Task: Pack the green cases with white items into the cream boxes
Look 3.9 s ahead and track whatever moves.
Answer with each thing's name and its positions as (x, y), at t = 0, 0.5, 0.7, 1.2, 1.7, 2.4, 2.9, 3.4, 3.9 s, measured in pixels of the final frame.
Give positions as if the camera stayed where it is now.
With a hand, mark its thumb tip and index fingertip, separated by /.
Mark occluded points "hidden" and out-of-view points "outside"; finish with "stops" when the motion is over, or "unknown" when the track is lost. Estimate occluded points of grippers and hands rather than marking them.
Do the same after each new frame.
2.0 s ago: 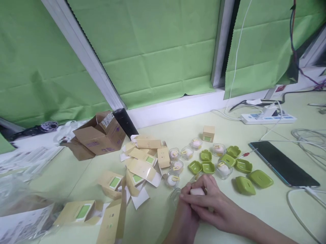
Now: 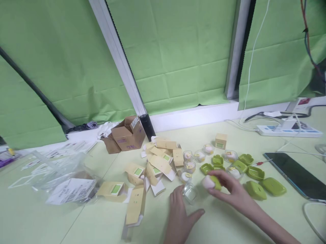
green case lid: (215, 182) (199, 206) (199, 208) (204, 206) (209, 187) (216, 162) hidden hidden hidden
pinkish white rounded item: (208, 182) hidden hidden hidden hidden (210, 162) hidden hidden hidden
clear plastic case base: (190, 193) (194, 214) (193, 216) (197, 210) (202, 188) (208, 161) hidden hidden hidden
cream box with green label: (135, 205) (135, 205) (135, 205) (137, 205) (206, 187) (195, 169) (210, 196) (198, 181) (200, 185)
left hand: (196, 210)/(184, 189) (203, 219)/(195, 201) (202, 223)/(194, 202) (139, 210)/(132, 190) (207, 189)/(200, 165) (190, 170)/(181, 156) (207, 198)/(197, 173) (194, 176)/(196, 169) (192, 181)/(193, 174)
right hand: (211, 189)/(207, 175) (202, 219)/(188, 203) (202, 220)/(186, 205) (203, 217)/(194, 191) (208, 152)/(203, 148) (216, 155)/(208, 151) (207, 162)/(204, 159) (205, 161)/(201, 164) (213, 213)/(207, 200)

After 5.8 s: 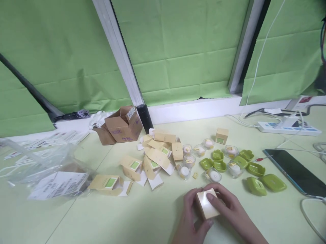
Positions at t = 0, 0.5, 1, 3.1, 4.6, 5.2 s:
cream box with green label: (207, 204) (229, 157) (236, 139) stops
green case lid: (220, 166) (220, 166) (220, 166) (226, 154) (196, 167) (197, 174)
white rounded item: (184, 171) (184, 171) (184, 171) hidden hidden (208, 172)
small yellow loop: (195, 176) (195, 176) (195, 176) (280, 196) hidden hidden
right hand: (208, 193)/(204, 190) (236, 159)/(234, 145) (216, 151)/(214, 152) (284, 193)/(272, 192) (201, 165)/(200, 171) (201, 172)/(199, 176)

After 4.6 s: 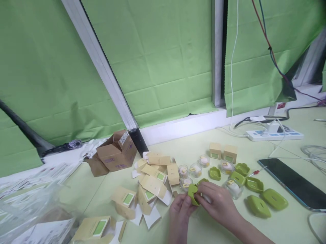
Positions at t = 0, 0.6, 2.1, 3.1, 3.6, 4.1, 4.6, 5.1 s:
green case lid: (193, 194) (196, 203) (189, 193) (191, 205) (193, 213) (207, 213) (223, 198) (202, 235)
white rounded item: hidden (207, 199) (212, 186) (200, 213) (199, 214) (199, 219) (215, 200) hidden
clear plastic case base: hidden hidden hidden hidden hidden hidden (196, 206) outside
left hand: (188, 196)/(192, 196) (198, 205)/(191, 204) (181, 191)/(184, 181) (195, 204)/(202, 206) (190, 201)/(201, 202) (195, 198)/(208, 205) (203, 223)/(192, 198) outside/(200, 232)
right hand: (197, 192)/(198, 199) (198, 200)/(197, 206) (207, 193)/(203, 174) (199, 218)/(188, 207) (199, 223)/(185, 204) (204, 237)/(194, 204) (216, 208)/(211, 187) outside/(188, 231)

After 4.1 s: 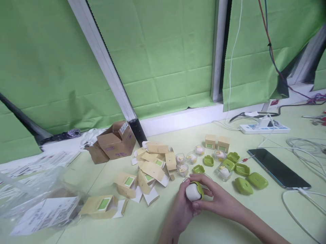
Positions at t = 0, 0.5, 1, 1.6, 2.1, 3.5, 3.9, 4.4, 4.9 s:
green case lid: (199, 189) (214, 178) (194, 208) (194, 211) (202, 191) hidden hidden hidden hidden
white rounded item: (193, 192) (207, 178) hidden hidden hidden hidden hidden hidden hidden
clear plastic case base: hidden (190, 187) (189, 217) (192, 205) (195, 194) hidden hidden hidden hidden
cream box with green label: (157, 148) (157, 148) (157, 148) (155, 148) (148, 141) (187, 183) (186, 182) (190, 186) (198, 197)
left hand: (189, 177)/(200, 184) (195, 199)/(187, 180) (198, 222)/(192, 207) (164, 147)/(158, 144) (156, 143)/(146, 138) (185, 187)/(183, 171) (183, 189)/(177, 171) (183, 184)/(178, 174) (198, 205)/(187, 180)
right hand: (195, 206)/(188, 182) (207, 184)/(204, 169) (196, 221)/(182, 204) (193, 220)/(182, 201) (201, 192)/(196, 171) (198, 180)/(193, 164) (193, 211)/(184, 204) (200, 204)/(192, 206) (204, 212)/(203, 195)

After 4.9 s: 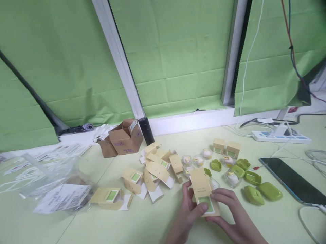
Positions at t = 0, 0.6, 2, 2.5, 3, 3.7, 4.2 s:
cream box with green label: (205, 200) (214, 226) (213, 224) (201, 141) stops
pinkish white rounded item: (189, 171) (189, 171) (189, 171) (189, 171) (204, 172) (232, 173) (225, 205)
clear plastic case base: (189, 173) (189, 173) (189, 173) (189, 173) (189, 170) (231, 171) (219, 206)
small yellow loop: hidden (188, 173) (188, 173) (188, 173) (205, 173) (236, 174) hidden
left hand: (206, 208)/(195, 181) (214, 240)/(207, 214) (214, 241)/(204, 211) unknown
right hand: (211, 216)/(210, 198) (227, 237)/(229, 239) (209, 208)/(206, 209) (201, 145)/(201, 137) (186, 171)/(187, 164) (233, 164)/(226, 170) (215, 214)/(216, 201)

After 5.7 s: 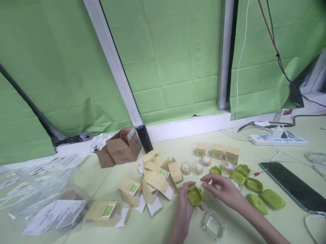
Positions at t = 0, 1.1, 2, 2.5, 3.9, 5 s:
green case lid: (195, 196) (202, 190) (207, 199) (186, 182) hidden (226, 210)
pinkish white rounded item: hidden hidden hidden (213, 177) (197, 192) hidden
small yellow loop: (201, 188) hidden (198, 199) hidden hidden (236, 207)
left hand: (190, 185)/(195, 186) (201, 192)/(204, 187) (201, 200)/(197, 195) (179, 178)/(186, 176) unknown
right hand: (202, 185)/(201, 184) (205, 188)/(204, 194) (204, 210)/(207, 194) (212, 171)/(205, 170) (198, 201)/(186, 189) (228, 222)/(222, 199)

